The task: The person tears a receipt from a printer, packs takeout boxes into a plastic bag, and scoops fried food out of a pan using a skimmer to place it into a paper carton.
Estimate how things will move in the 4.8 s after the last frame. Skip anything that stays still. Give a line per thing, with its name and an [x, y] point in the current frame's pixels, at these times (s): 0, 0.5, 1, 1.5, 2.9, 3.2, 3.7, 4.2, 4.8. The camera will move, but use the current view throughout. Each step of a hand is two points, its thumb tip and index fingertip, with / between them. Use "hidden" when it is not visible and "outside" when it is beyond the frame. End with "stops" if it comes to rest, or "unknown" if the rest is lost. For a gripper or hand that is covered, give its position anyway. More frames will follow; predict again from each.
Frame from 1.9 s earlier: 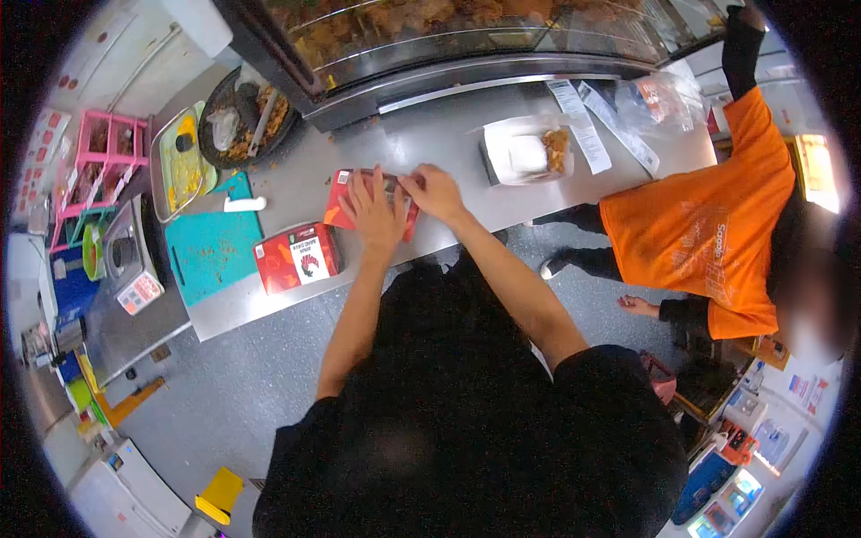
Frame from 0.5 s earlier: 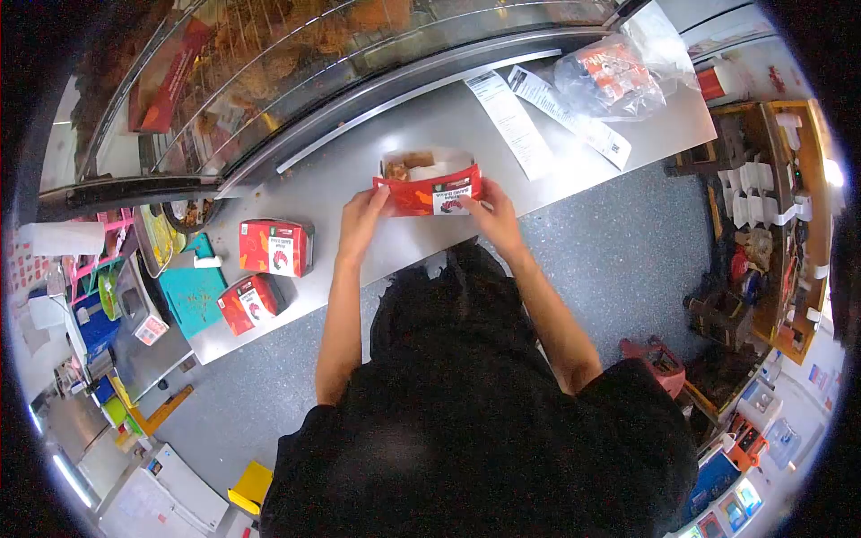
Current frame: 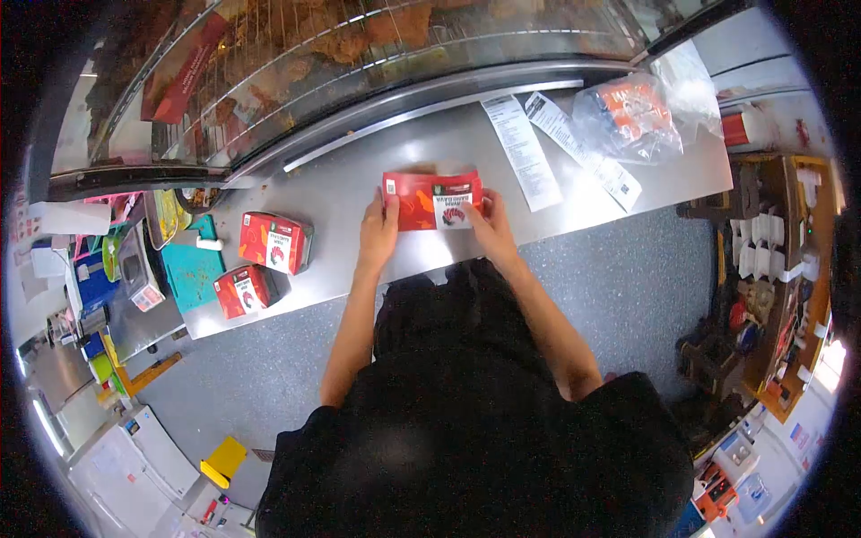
red takeout box: [432, 199] [426, 201] [435, 203] [436, 194] [447, 208] [488, 219] hidden hidden hidden
left hand: [396, 199]/[385, 191] [391, 212]/[365, 202] [382, 208]/[386, 202] [398, 203]/[389, 205] [488, 199]/[487, 182] [657, 266]/[663, 257] [712, 273]/[712, 270] [770, 244]/[769, 242] [787, 282]/[786, 280]
right hand: [469, 204]/[474, 193] [480, 199]/[488, 181] [482, 202]/[480, 193] [481, 188]/[487, 182] [543, 207]/[542, 200] [650, 302]/[645, 315] [729, 317]/[724, 319] [705, 332]/[701, 331] [737, 325]/[733, 326]

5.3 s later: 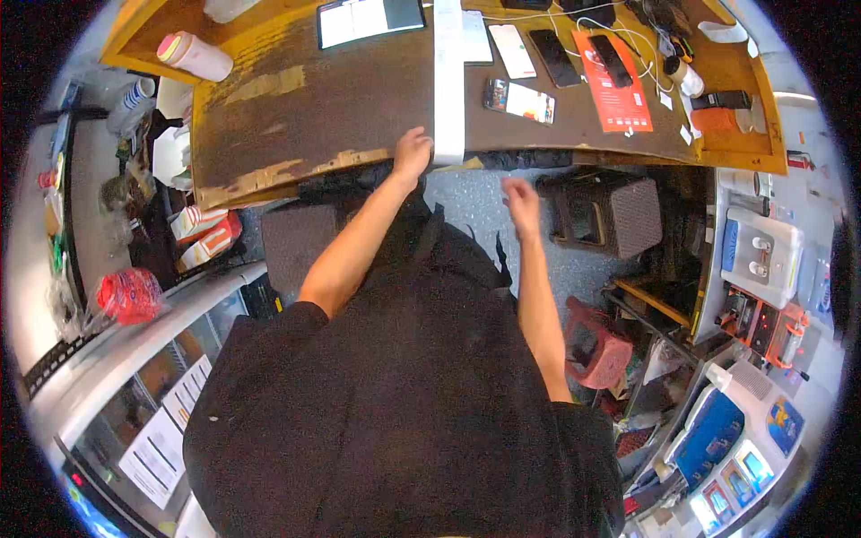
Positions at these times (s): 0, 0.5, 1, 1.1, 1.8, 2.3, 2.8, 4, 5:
long printed receipt strip: [448, 78] [437, 79] [423, 65] [423, 62] [415, 44] [428, 53] [424, 66] stops
small white order label: hidden hidden hidden hidden hidden [427, 73] [522, 184] [376, 504] [345, 537]
left hand: [430, 143]/[425, 131] [427, 109]/[435, 112] [397, 48]/[412, 50] [401, 60]/[411, 55] [386, 84]/[389, 87] [377, 94]/[384, 90] [395, 78]/[397, 53] [448, 492]/[452, 492] outside
right hand: [507, 184]/[505, 184] [437, 148]/[442, 146] [405, 125]/[413, 124] [405, 117]/[413, 115] [396, 85]/[400, 81] [443, 71]/[440, 76] [533, 195]/[532, 191] [369, 504]/[369, 505] [341, 537]/[340, 536]

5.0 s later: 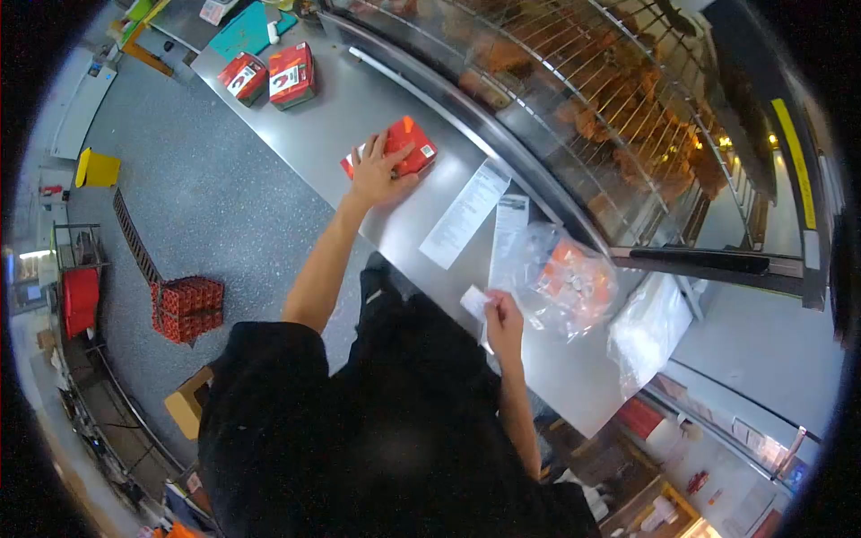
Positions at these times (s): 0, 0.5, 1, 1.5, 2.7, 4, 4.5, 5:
red takeout box: [391, 155] [362, 142] [362, 134] [429, 204] hidden hidden hidden hidden
small white order label: [475, 303] [392, 189] [391, 177] hidden hidden hidden hidden hidden
left hand: [412, 171]/[406, 145] [382, 191]/[382, 168] [378, 188]/[381, 177] [416, 200]/[419, 160] [593, 483]/[593, 478] outside stops
right hand: [490, 304]/[489, 297] [403, 193]/[410, 193] [398, 187]/[413, 190] [442, 335]/[445, 334] [480, 526]/[478, 523] outside outside outside

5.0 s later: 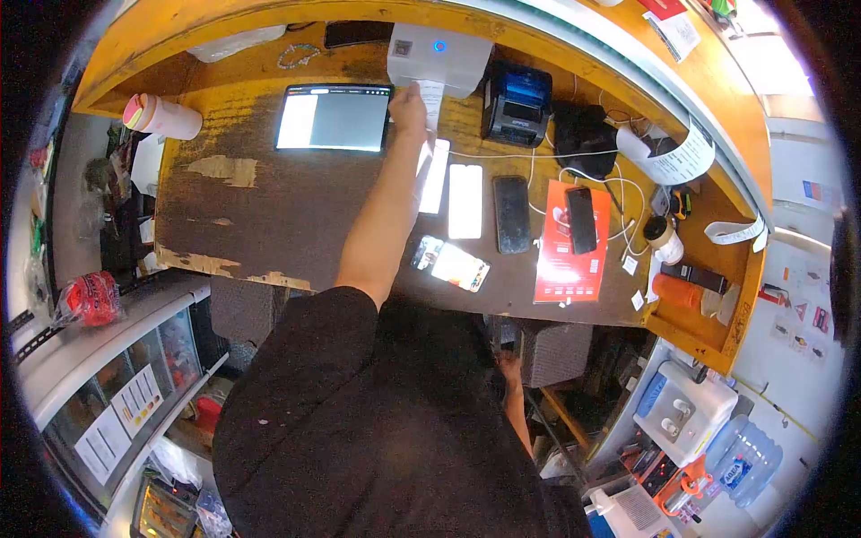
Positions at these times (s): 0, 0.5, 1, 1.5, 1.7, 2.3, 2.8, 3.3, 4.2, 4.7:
long printed receipt strip: [428, 145] [416, 157] [402, 185] [412, 188] [416, 210] [487, 281] [590, 333] [545, 342] outside outside
left hand: [415, 81]/[420, 84] [406, 89]/[415, 98] [422, 95]/[422, 97] [408, 105]/[410, 109] [442, 167]/[439, 166] [488, 286]/[492, 270] [493, 340]/[497, 332] [475, 376]/[475, 366] outside outside
right hand: [498, 348]/[497, 349] [505, 334]/[501, 336] [499, 326]/[494, 331] [500, 322]/[497, 323] [490, 317]/[490, 322] [604, 242]/[593, 240] [679, 296]/[674, 281] [607, 292]/[595, 281] outside outside

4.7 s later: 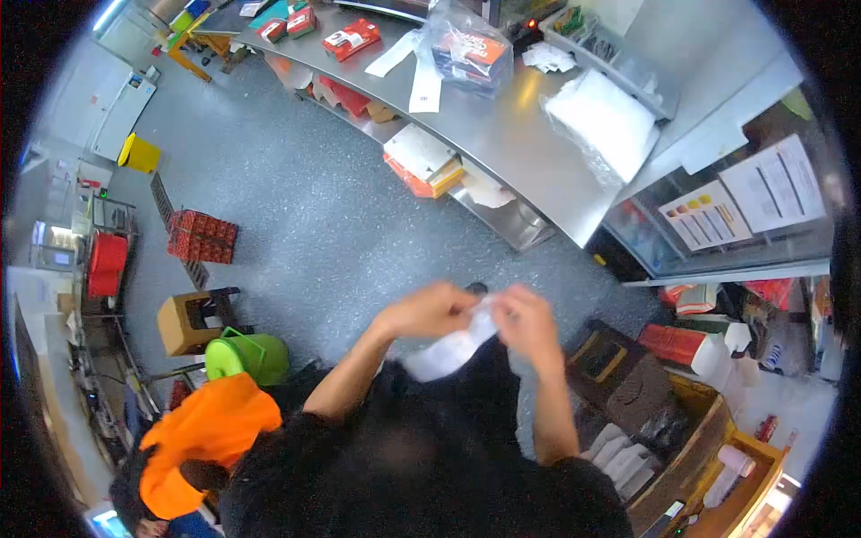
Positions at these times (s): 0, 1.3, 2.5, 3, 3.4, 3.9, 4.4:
long printed receipt strip: [451, 346] outside outside outside outside outside [314, 11]
small white order label: hidden [337, 9] [290, 23] stops
left hand: [467, 315]/[470, 312] outside [286, 25]/[292, 13] [283, 26]/[288, 18] [284, 27]/[289, 20] [288, 21]/[298, 20] outside
right hand: [499, 310]/[499, 301] [339, 6]/[338, 4] [288, 22]/[297, 20] [293, 25]/[301, 22] [293, 33]/[298, 32] [303, 18]/[307, 16] [301, 25]/[306, 22]

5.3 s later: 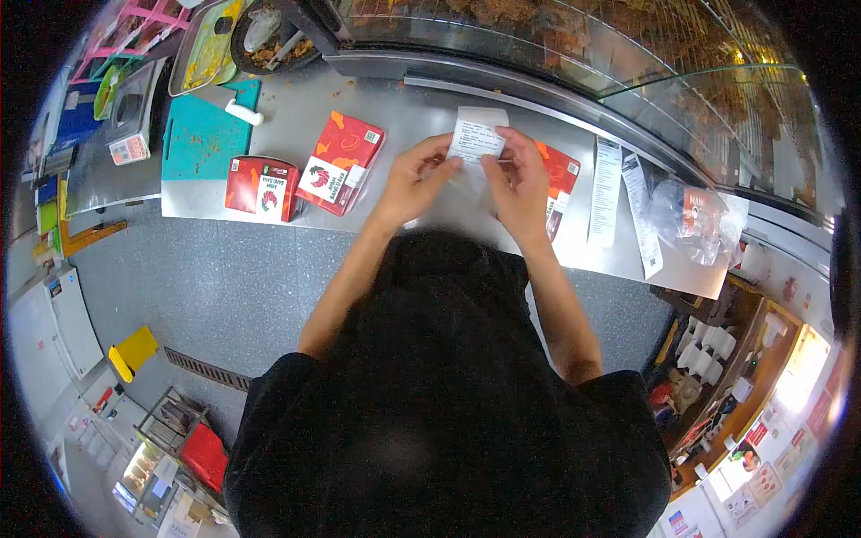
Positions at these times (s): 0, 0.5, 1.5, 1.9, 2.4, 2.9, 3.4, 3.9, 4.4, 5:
red takeout box: [261, 187] [261, 187] [252, 195] [260, 206] [258, 199] [254, 200] [251, 200] [269, 171] [363, 122] [513, 142]
long printed receipt strip: [475, 151] [448, 146] stops
small white order label: hidden hidden [295, 224] [297, 197] [280, 212] [276, 208] [277, 204] [282, 177] hidden hidden
left hand: [457, 165]/[463, 140] [462, 173]/[473, 161] [278, 194]/[238, 179] [272, 224]/[251, 197] [278, 227]/[265, 209] [276, 225]/[269, 220] [281, 226]/[271, 218] [291, 182]/[249, 146] [392, 141]/[356, 104] [580, 223]/[576, 179]
right hand: [487, 160]/[498, 132] [484, 174]/[485, 159] [313, 226]/[308, 218] [306, 196]/[304, 183] [286, 210]/[290, 199] [290, 207]/[293, 205] [293, 210]/[306, 215] [379, 222]/[389, 233] [570, 261]/[562, 263] [740, 258]/[738, 256]

